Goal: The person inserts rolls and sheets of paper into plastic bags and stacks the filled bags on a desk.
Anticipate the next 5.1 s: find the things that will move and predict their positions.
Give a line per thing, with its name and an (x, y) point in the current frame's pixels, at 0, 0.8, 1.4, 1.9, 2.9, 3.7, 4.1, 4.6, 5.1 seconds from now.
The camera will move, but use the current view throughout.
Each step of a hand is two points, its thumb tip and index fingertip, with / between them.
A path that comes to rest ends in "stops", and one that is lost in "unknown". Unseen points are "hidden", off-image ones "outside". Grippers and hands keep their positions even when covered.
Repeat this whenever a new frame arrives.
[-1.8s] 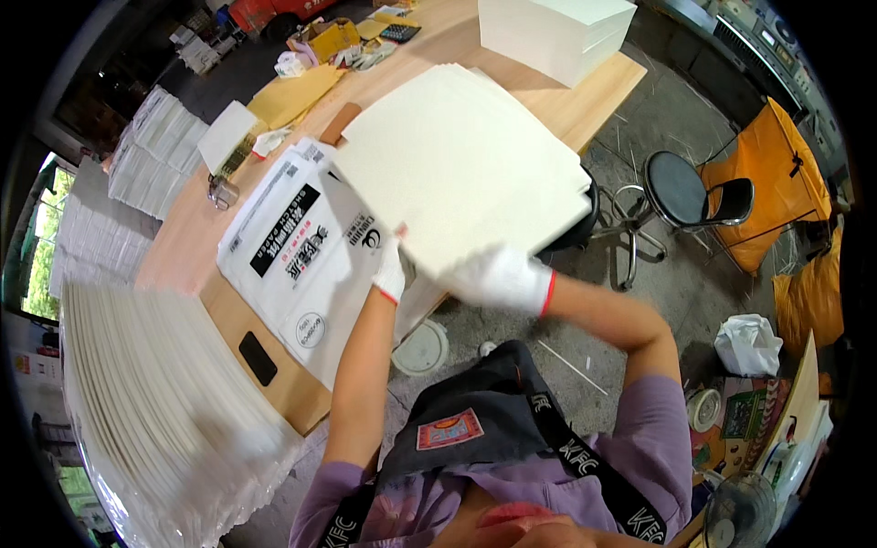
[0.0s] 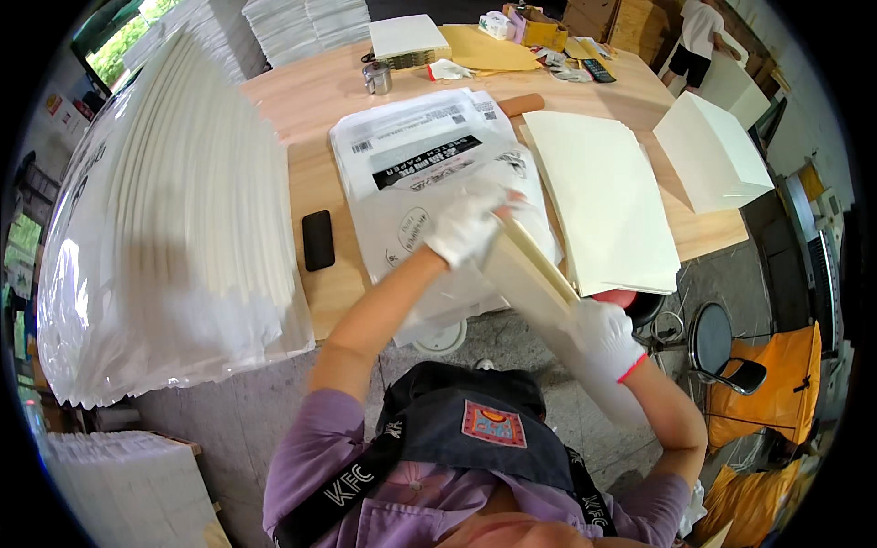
bundle of cream paper sheets: (555, 308) (520, 207) (460, 252) (455, 258) (158, 195) hidden hidden hidden hidden
printed plastic bag: (436, 199) (488, 174) (450, 195) (450, 261) (140, 242) hidden hidden hidden hidden
bundle of cream paper sheets: (603, 199) (603, 199) (603, 199) (603, 199) (603, 199) (603, 199) (616, 209) (610, 246) (596, 278)
left hand: (506, 210)/(519, 202) (587, 278)/(604, 273) (374, 285)/(371, 285) (366, 363)/(366, 367) unknown
right hand: (569, 326)/(579, 323) (483, 249)/(492, 222) (553, 277)/(556, 271) (544, 362)/(556, 365) (379, 171)/(359, 164) (489, 287)/(489, 278) (572, 286)/(575, 273) (554, 313)/(561, 308) (593, 290)/(589, 280)

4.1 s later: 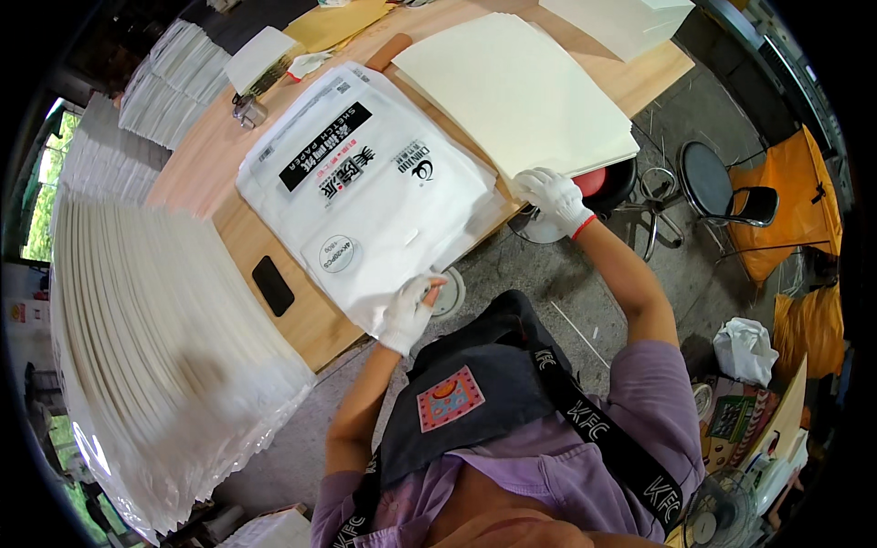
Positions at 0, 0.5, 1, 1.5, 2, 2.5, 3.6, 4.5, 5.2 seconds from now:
bundle of cream paper sheets: (518, 99) (525, 142) (524, 185) (493, 176) (464, 239) (421, 195) (391, 237) (361, 250) (64, 383)
printed plastic bag: (364, 192) (364, 192) (364, 192) (359, 196) (371, 197) (331, 182) (347, 205) (363, 258) (74, 389)
left hand: (435, 292)/(440, 284) (454, 162)/(463, 167) (529, 243)/(495, 204) (416, 240)/(408, 237) (331, 159)/(335, 150) (478, 210)/(486, 199) (388, 295)/(379, 283) (334, 323)/(337, 309) (97, 513)/(94, 502)
right hand: (523, 195)/(520, 181) (506, 239)/(512, 230) (540, 192)/(533, 183) (551, 227)/(550, 214) (558, 277)/(560, 272) (467, 223)/(461, 222) (509, 187)/(505, 177) (486, 266)/(476, 263) (60, 339)/(82, 343)

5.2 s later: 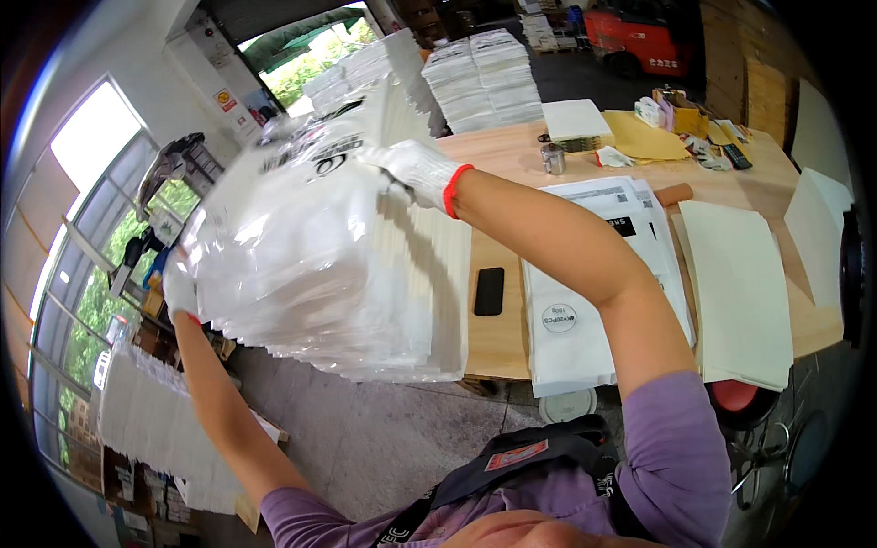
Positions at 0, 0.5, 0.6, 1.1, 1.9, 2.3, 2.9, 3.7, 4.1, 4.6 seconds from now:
bundle of cream paper sheets: (737, 290) (737, 290) (737, 290) (759, 296) (733, 360) (735, 338) (685, 351) (630, 315) (614, 328) (616, 322)
printed plastic bag: (582, 295) (582, 295) (582, 295) (582, 295) (582, 295) (641, 290) (632, 301) (631, 274) (619, 294) (614, 325)
left hand: (180, 248)/(186, 243) (465, 420)/(467, 415) (523, 419)/(530, 415) (651, 371)/(652, 374) (672, 381)/(668, 345) (634, 362)/(633, 344) (606, 264)/(609, 260) (635, 353)/(638, 350) (530, 365)/(531, 358) (499, 414)/(503, 411)
right hand: (363, 149)/(373, 172) (672, 365)/(671, 357) (701, 374)/(704, 364) (725, 350)/(727, 337) (726, 377)/(724, 362) (713, 379)/(715, 381) (681, 429)/(688, 432) (643, 375)/(649, 356) (670, 405)/(679, 372) (669, 446)/(669, 422)

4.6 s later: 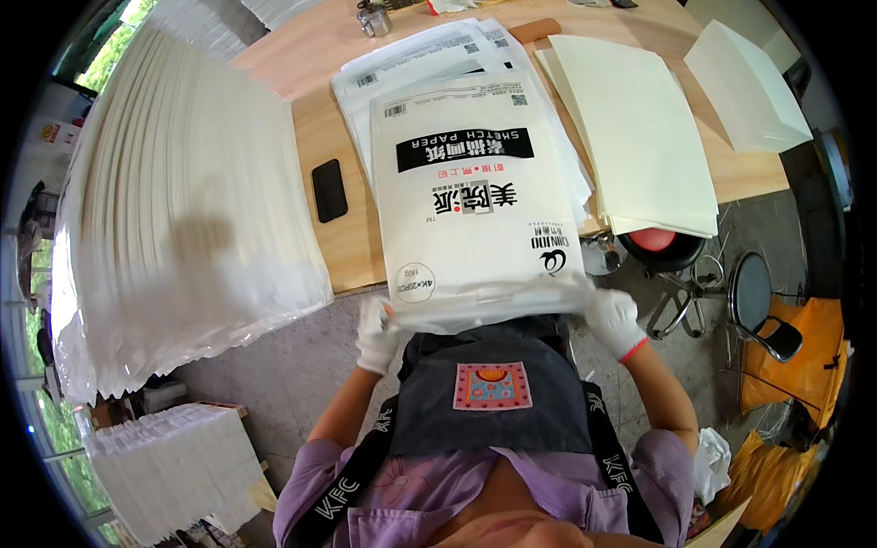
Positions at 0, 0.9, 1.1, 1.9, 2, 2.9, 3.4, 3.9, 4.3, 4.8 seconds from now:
bundle of cream paper sheets: (473, 203) (184, 193) (48, 170) hidden hidden hidden hidden hidden hidden hidden
printed plastic bag: (473, 205) (217, 186) (71, 180) hidden hidden hidden hidden hidden hidden hidden
bundle of cream paper sheets: (636, 134) (636, 134) (636, 134) (636, 134) (636, 134) (653, 131) (658, 150) (597, 207) (626, 203) (612, 190)
printed plastic bag: (411, 75) (411, 75) (411, 75) (411, 75) (411, 75) (469, 143) (488, 141) (488, 141) (488, 141) (456, 156)
right hand: (589, 310)/(581, 283) (432, 169)/(414, 154) (149, 79)/(164, 98) (574, 190)/(580, 184) (594, 207)/(603, 194) (617, 202)/(620, 185) (617, 229)/(618, 208) (652, 240)/(644, 221) (624, 211)/(634, 224) (636, 264)/(637, 256)

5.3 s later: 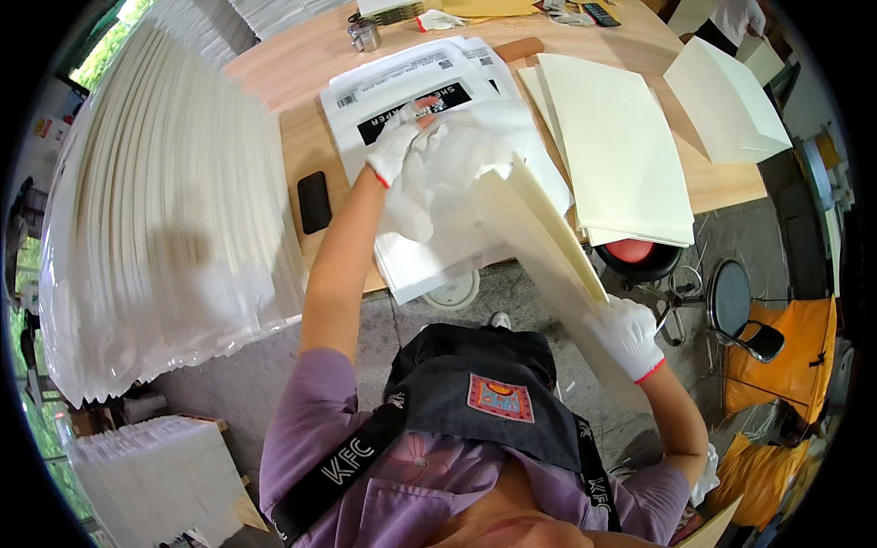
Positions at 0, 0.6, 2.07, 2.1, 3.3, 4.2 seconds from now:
bundle of cream paper sheets: (555, 267) (528, 237) (530, 212) (518, 205) (468, 232) (336, 167)
printed plastic bag: (452, 164) (421, 167) (431, 77) (427, 105) (473, 234) (326, 185)
left hand: (429, 122)/(434, 107) (438, 135)/(440, 121) (475, 188)/(492, 176) (513, 190)/(534, 180) (389, 357)/(381, 357) (222, 285)/(210, 255)
right hand: (592, 321)/(599, 319) (571, 292)/(581, 294) (553, 213)/(551, 204) (539, 216)/(538, 203) (565, 333)/(573, 333) (465, 224)/(445, 214)

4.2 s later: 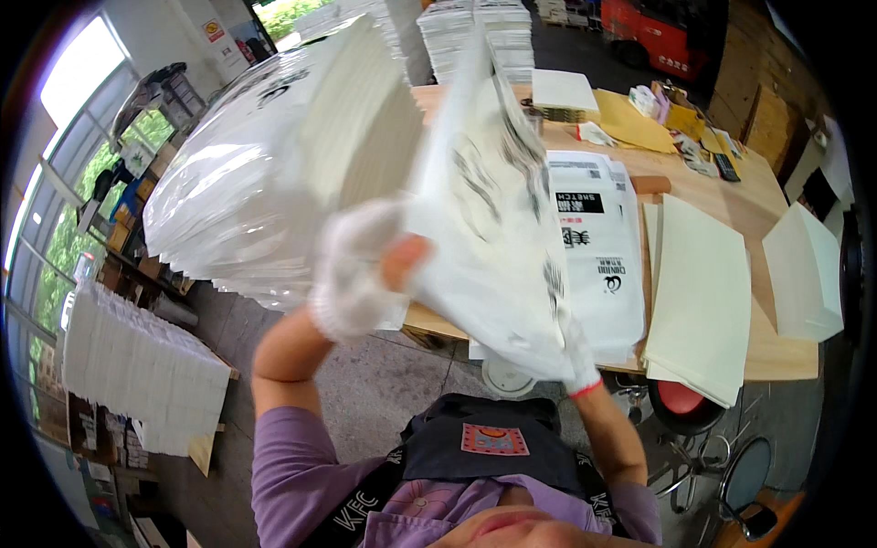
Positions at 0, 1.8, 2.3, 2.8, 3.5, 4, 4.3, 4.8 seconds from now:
bundle of cream paper sheets: (702, 295) (711, 299) (646, 348) (660, 351) (629, 329) (627, 397) (615, 341) (592, 305)
printed plastic bag: (596, 253) (596, 253) (596, 253) (596, 253) (547, 252) (573, 260) (560, 251) (597, 266)
left hand: (399, 245)/(404, 222) (630, 308)/(636, 317) (589, 302)/(590, 307) (626, 400)/(643, 364) (553, 302)/(557, 297) (568, 224)/(580, 214) (586, 224)/(595, 218) (605, 359)/(620, 354)
right hand: (560, 314)/(547, 300) (674, 339)/(678, 333) (676, 404)/(675, 393) (659, 363)/(655, 377) (628, 411)/(634, 412) (628, 449)/(634, 452) (628, 432)/(635, 427) (578, 325)/(582, 315)

